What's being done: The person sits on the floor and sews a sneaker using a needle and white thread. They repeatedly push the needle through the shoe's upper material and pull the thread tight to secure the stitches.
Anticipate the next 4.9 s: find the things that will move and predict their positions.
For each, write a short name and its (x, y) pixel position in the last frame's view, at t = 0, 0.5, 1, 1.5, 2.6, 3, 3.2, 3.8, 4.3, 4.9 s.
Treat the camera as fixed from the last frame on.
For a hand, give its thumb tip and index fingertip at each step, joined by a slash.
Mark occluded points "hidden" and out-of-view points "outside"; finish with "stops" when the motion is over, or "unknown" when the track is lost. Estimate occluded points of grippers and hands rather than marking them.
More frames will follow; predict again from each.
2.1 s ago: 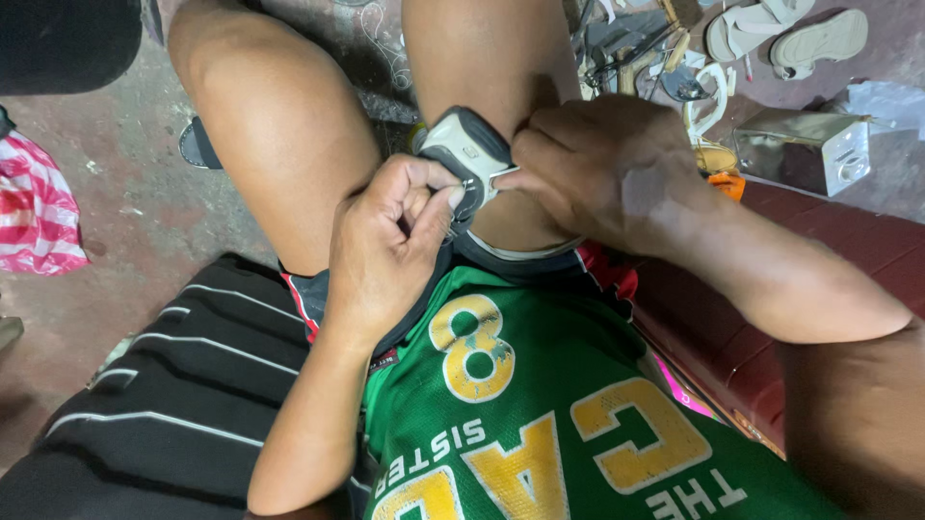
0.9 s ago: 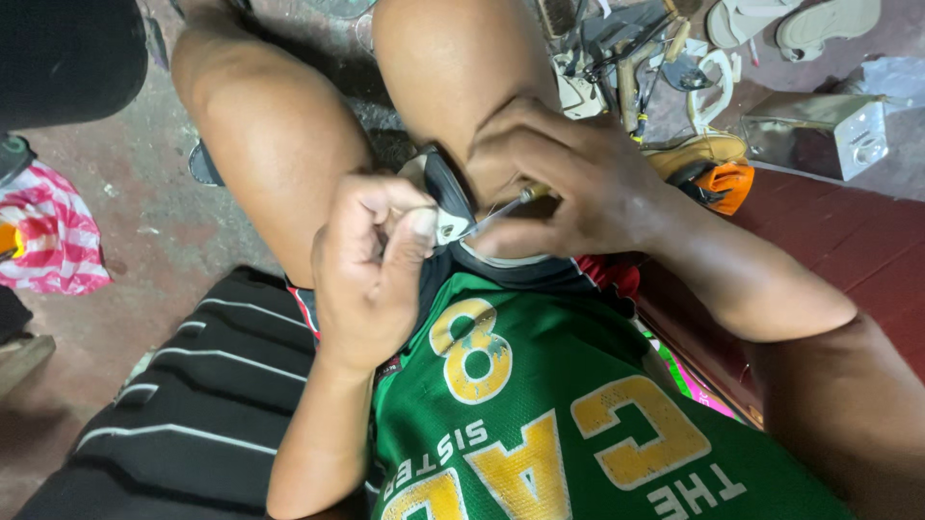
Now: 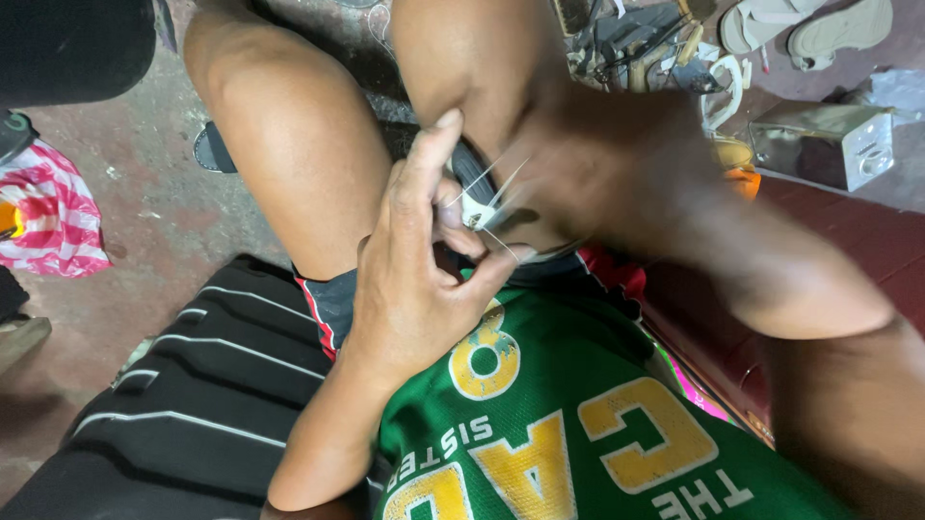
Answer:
black and white shoe: (468, 185) (469, 192) (440, 173) (469, 169) (450, 172) (447, 172) (446, 174) (449, 180) (452, 171) (448, 172)
white thread: (494, 202) (497, 239) (501, 217) (536, 183) (367, 192) (301, 199) (288, 197) (434, 198) (459, 218) (461, 199)
left hand: (515, 251)/(441, 126) (521, 247)/(430, 108) (438, 228)/(414, 200) (443, 208)/(431, 183) (307, 197)/(279, 211) (441, 204)/(419, 196) (427, 197)/(411, 197) (401, 214)/(403, 207) (457, 211)/(416, 219) (449, 213)/(411, 222)
right hand: (546, 170)/(544, 166) (580, 208)/(557, 182) (456, 228)/(450, 170) (490, 214)/(487, 151) (468, 205)/(463, 142) (529, 256)/(502, 119) (460, 253)/(446, 142) (479, 223)/(471, 144) (519, 183)/(524, 210) (474, 180)/(500, 188)

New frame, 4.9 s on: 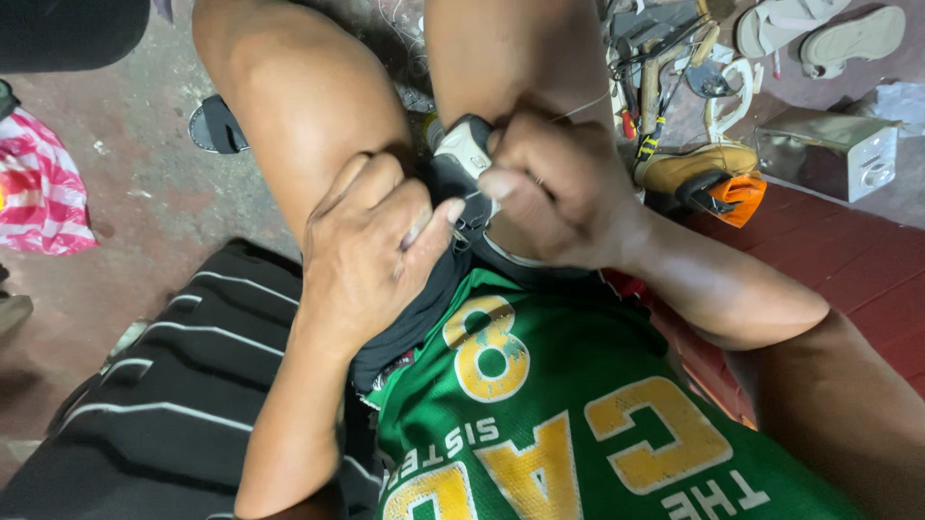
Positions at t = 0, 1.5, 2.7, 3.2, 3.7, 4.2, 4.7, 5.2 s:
black and white shoe: (461, 166) (473, 169) (473, 188) (475, 199) (469, 203) (462, 187) (477, 159) (510, 139)
sewing awl with yellow handle: hidden (519, 179) (519, 190) (529, 194) (528, 193) (609, 133) (606, 125) (575, 133)
white thread: (474, 195) (567, 133) (473, 202) (467, 212) (458, 214) (425, 204) (449, 139) (510, 159)
left hand: (460, 210)/(422, 218) (454, 179)/(436, 181) (457, 188)/(438, 182) (461, 189)/(432, 189) (455, 192)/(429, 190) (353, 185)/(339, 199) (343, 169)/(298, 138) (486, 177)/(472, 153)
right hand: (490, 176)/(515, 185) (574, 210)/(529, 182) (552, 193)/(533, 185) (544, 194)/(520, 184) (528, 204)/(534, 193) (575, 155)/(585, 150) (604, 129)/(620, 130) (577, 134)/(593, 132)

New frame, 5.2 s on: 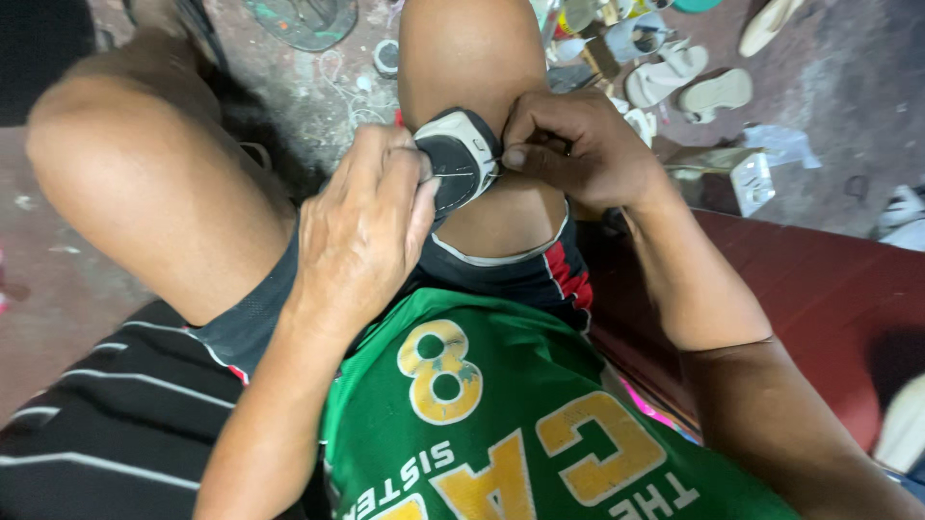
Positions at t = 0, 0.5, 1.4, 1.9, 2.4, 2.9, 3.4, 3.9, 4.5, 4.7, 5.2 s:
black and white shoe: (451, 159) (427, 174) (415, 170) (417, 173) (410, 190) (401, 187) (422, 203) (417, 197) (405, 195) (400, 186) (413, 179)
sewing awl with yellow handle: (509, 156) (495, 164) (468, 181) (475, 184) (477, 203) (480, 223) (493, 223) (490, 223) (487, 222) (467, 220) (481, 207)
white thread: (451, 175) (430, 196) (418, 194) (429, 204) (461, 203) (445, 216) (440, 245) (457, 250) (481, 217) (469, 223) (402, 205)
left hand: (430, 193)/(415, 169) (389, 228)/(378, 221) (416, 205)/(406, 200) (415, 211)/(407, 206) (438, 244)/(400, 205) (408, 218)/(399, 210) (468, 252)/(420, 145) (479, 270)/(382, 138) (352, 239)/(350, 197) (397, 221)/(375, 191) (407, 220)/(382, 209)
right hand: (511, 157)/(525, 155) (500, 160)/(519, 158) (466, 183)/(485, 177) (465, 198)/(505, 175) (491, 200)/(542, 173) (454, 267)/(458, 193) (457, 245)/(465, 229) (723, 23)/(728, 43) (455, 258)/(441, 195) (422, 231)/(414, 172) (450, 216)/(428, 159)

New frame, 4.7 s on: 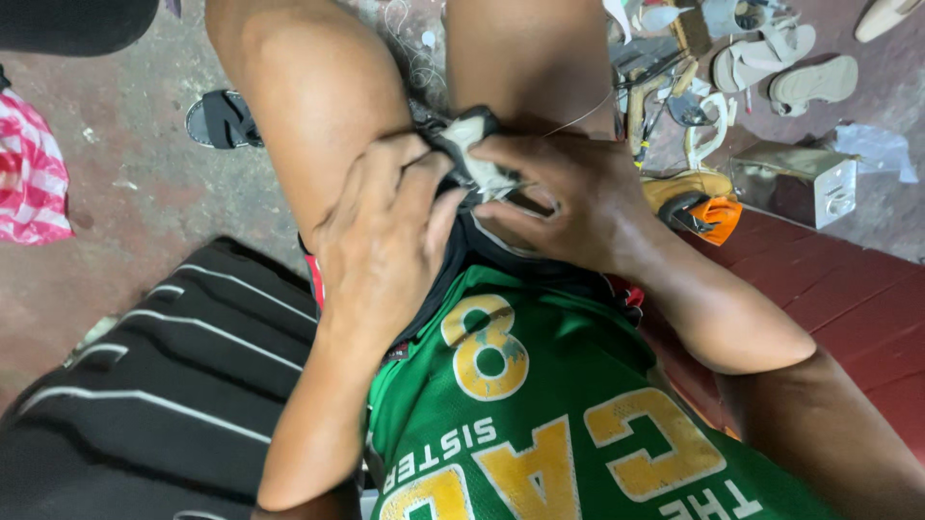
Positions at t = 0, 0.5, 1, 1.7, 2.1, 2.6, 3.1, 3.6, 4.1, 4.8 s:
black and white shoe: (465, 156) (480, 149) (472, 154) (467, 163) (473, 160) (487, 150) (487, 155) (492, 158) (512, 110) (517, 98)
sewing awl with yellow handle: (529, 199) (546, 187) (537, 195) (524, 205) (567, 179) (628, 143) (591, 151) (556, 158) (592, 193) (588, 168)
white thread: (532, 202) (468, 176) (369, 160) (318, 148) (335, 149) (535, 168) (446, 202) (331, 126) (531, 184) (575, 144)
left hand: (457, 193)/(440, 158) (470, 193)/(447, 178) (283, 157)/(245, 178) (454, 189)/(425, 205) (411, 195)/(416, 215) (482, 189)/(442, 172) (496, 195)/(427, 195) (504, 192)/(473, 139) (509, 193)/(505, 131) (533, 172)/(513, 121)
right hand: (479, 205)/(482, 143) (509, 193)/(498, 129) (488, 192)/(480, 130) (473, 243)/(474, 117) (476, 201)/(471, 113) (571, 159)/(589, 159) (524, 154)/(544, 166) (514, 155)/(517, 119) (526, 201)/(556, 154) (645, 171)/(619, 146)

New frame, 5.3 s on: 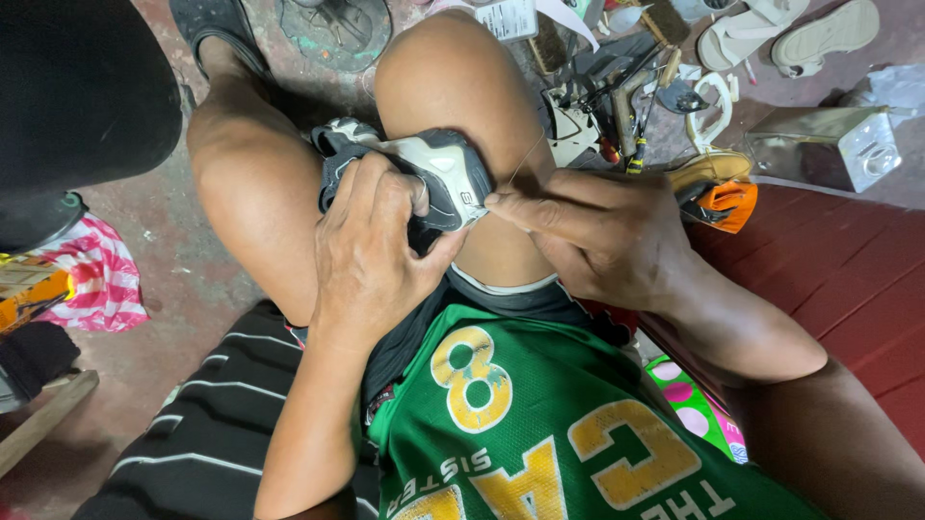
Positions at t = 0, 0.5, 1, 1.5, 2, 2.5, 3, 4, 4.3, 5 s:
black and white shoe: (422, 173) (422, 177) (423, 180) (435, 180) (437, 185) (435, 192) (395, 179) (386, 169) (383, 177) (391, 186)
sewing awl with yellow handle: (494, 207) (530, 200) (567, 194) (553, 195) (550, 192) (546, 190) (563, 167) (544, 175) (528, 193) (471, 208)
white thread: (523, 162) (523, 162) (523, 162) (523, 162) (456, 208) (438, 196) (326, 225) (411, 233) (425, 208) (436, 205)
left hand: (461, 222)/(416, 201) (458, 224)/(420, 195) (440, 200)/(415, 186) (442, 195)/(416, 186) (442, 201)/(413, 193) (426, 185)/(402, 194) (181, 244)/(197, 259) (373, 259)/(364, 258) (377, 208)/(395, 211) (417, 217)/(399, 216)
right hand: (527, 210)/(495, 201) (538, 225)/(501, 204) (533, 196)/(510, 185) (525, 199)/(521, 193) (517, 199)/(523, 197) (512, 200)/(526, 191) (539, 177)/(545, 169) (506, 186)/(524, 180) (491, 197)/(503, 192) (474, 209)/(488, 198)

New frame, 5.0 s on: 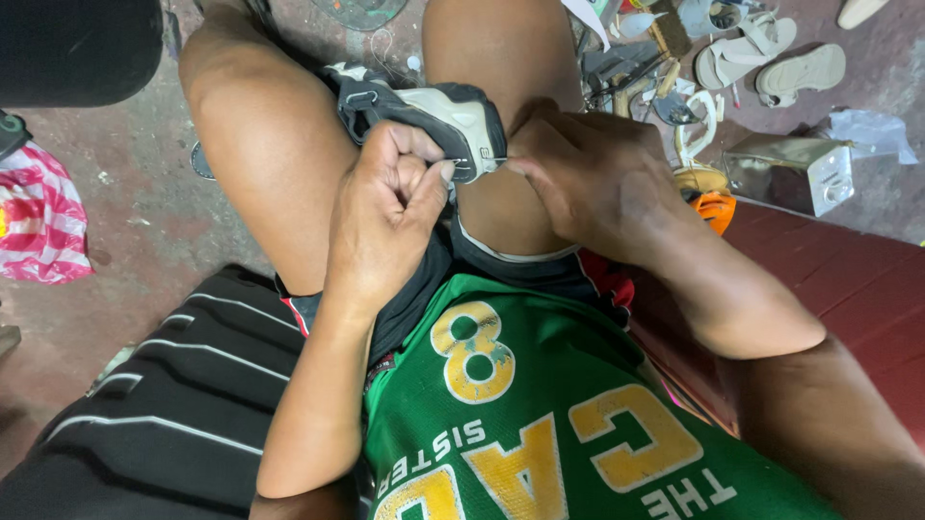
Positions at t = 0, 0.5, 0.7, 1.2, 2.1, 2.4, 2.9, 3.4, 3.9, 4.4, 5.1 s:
black and white shoe: (429, 124) (429, 124) (427, 132) (414, 117) (416, 118) (416, 118) (429, 130) (429, 139) (404, 120) (435, 123) (439, 127)
sewing awl with yellow handle: (509, 159) (508, 156) (576, 171) (531, 193) (518, 201) (575, 213) (590, 130) (516, 206) hidden hidden hidden
white thread: (460, 162) (470, 162) (508, 161) (511, 159) (469, 191) (470, 209) (483, 183) (474, 207) (463, 206) (458, 169) (444, 151)
left hand: (446, 166)/(428, 162) (450, 166)/(424, 158) (423, 167)/(415, 154) (475, 204)/(457, 184) (416, 212)/(402, 204) (423, 223)/(404, 151) (494, 236)/(403, 112) (495, 234)/(395, 98) (422, 195)/(403, 160) (467, 190)/(425, 203) (447, 176)/(425, 133)
right hand: (510, 161)/(529, 149) (502, 174)/(566, 163) (531, 172)/(587, 157) (506, 201)/(542, 179) (464, 221)/(484, 182) (528, 241)/(539, 229) (572, 140)/(577, 129) (561, 206)/(532, 178) (442, 210)/(430, 145) (492, 178)/(482, 109) (485, 181)/(471, 107)

